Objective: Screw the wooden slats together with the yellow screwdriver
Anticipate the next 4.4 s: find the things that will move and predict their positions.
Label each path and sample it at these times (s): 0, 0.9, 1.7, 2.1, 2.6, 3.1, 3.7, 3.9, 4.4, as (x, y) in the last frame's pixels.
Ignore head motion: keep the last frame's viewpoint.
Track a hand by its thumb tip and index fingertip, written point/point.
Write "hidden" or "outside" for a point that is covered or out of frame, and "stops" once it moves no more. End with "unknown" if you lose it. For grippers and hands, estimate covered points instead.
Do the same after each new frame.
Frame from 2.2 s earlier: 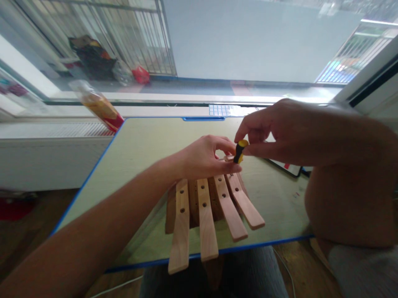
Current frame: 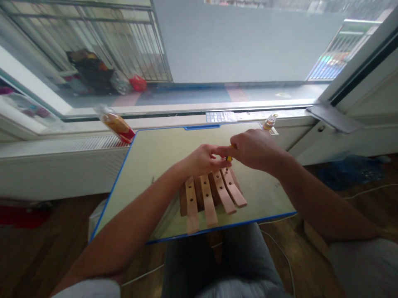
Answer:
yellow and black screwdriver: (229, 159) (236, 167) (237, 166) (236, 163) (237, 162) (255, 164) (256, 163) (257, 164) (258, 169)
small metal screw: (153, 180) (153, 180) (153, 180) (153, 180) (153, 180) (153, 180) (176, 180) (185, 180) (204, 181)
left hand: (231, 165)/(233, 161) (238, 174)/(240, 168) (240, 177)/(239, 172) (233, 173)/(237, 166) (228, 166)/(233, 161) (152, 178)/(156, 175) (161, 180)/(159, 182) (188, 182)/(189, 179) (242, 182)/(241, 182)
right hand: (220, 149)/(237, 152) (227, 159)/(243, 163) (243, 165)/(240, 161) (231, 159)/(242, 160) (230, 166)/(241, 168) (254, 160)/(251, 161) (255, 159)/(251, 156) (256, 159)/(251, 156) (259, 163)/(253, 160)

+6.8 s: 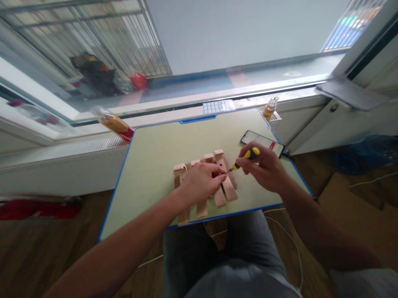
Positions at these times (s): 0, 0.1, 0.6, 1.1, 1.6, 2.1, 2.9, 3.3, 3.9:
yellow and black screwdriver: (243, 159) (241, 160) (228, 162) (220, 161) (220, 159) (215, 166) (219, 161) (217, 153) (214, 153)
left hand: (225, 175)/(228, 176) (224, 176)/(228, 176) (221, 176)/(222, 181) (218, 177)/(218, 181) (219, 174)/(219, 178) (217, 176)/(219, 183) (220, 170)/(223, 165) (221, 165)/(223, 152) (218, 165)/(216, 159)
right hand: (236, 161)/(241, 160) (233, 163)/(237, 161) (221, 169)/(225, 166) (213, 168)/(222, 166) (209, 166)/(227, 167) (216, 170)/(211, 154) (218, 169)/(210, 151) (218, 153)/(224, 151) (210, 161)/(225, 152)

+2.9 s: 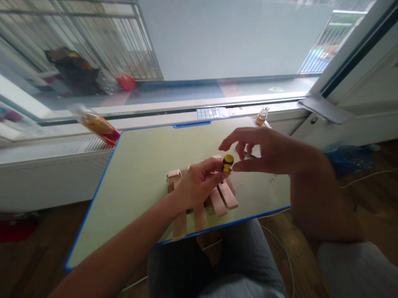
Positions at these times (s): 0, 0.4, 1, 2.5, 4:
yellow and black screwdriver: (227, 165) (225, 157) (220, 157) (222, 165) (223, 160)
left hand: (230, 174)/(231, 170) (228, 169)/(229, 156) (224, 169)/(221, 163) (223, 173)/(226, 165) (223, 169)/(225, 169)
right hand: (232, 172)/(221, 153) (227, 156)/(233, 154) (217, 164)/(232, 155) (228, 164)/(220, 164) (221, 159)/(229, 156)

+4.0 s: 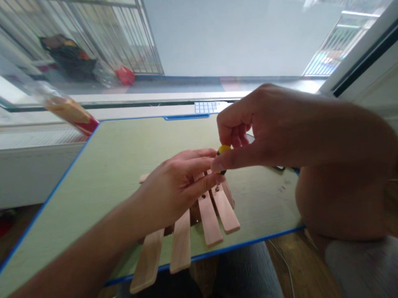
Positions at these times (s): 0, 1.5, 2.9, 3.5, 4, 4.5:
yellow and black screwdriver: (223, 160) (223, 178) (221, 175) (223, 172) (221, 174) (221, 175)
left hand: (223, 178)/(225, 176) (224, 191)/(228, 174) (225, 193)/(224, 179) (222, 191)/(224, 182) (222, 193)/(221, 184) (224, 194)/(222, 183)
right hand: (219, 159)/(235, 153) (218, 169)/(247, 163) (214, 179)/(247, 169) (230, 176)/(216, 175) (233, 171)/(232, 176) (218, 180)/(246, 170)

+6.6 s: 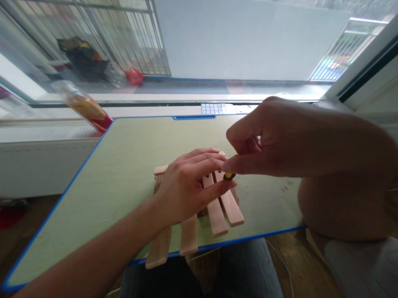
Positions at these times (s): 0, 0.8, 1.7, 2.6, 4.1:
right hand: (229, 166)/(265, 162) (242, 163)/(235, 171) (222, 161)/(243, 159) (233, 161)/(243, 163) (245, 160)/(239, 169)

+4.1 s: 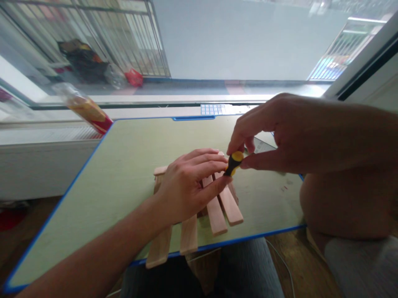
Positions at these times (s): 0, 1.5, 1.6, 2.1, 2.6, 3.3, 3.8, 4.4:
right hand: (248, 159)/(242, 168) (233, 153)/(253, 159) (238, 163)/(231, 160) (244, 161)/(240, 167) (227, 162)/(259, 160) (245, 167)/(230, 166) (244, 158)/(235, 166) (234, 160)/(253, 159)

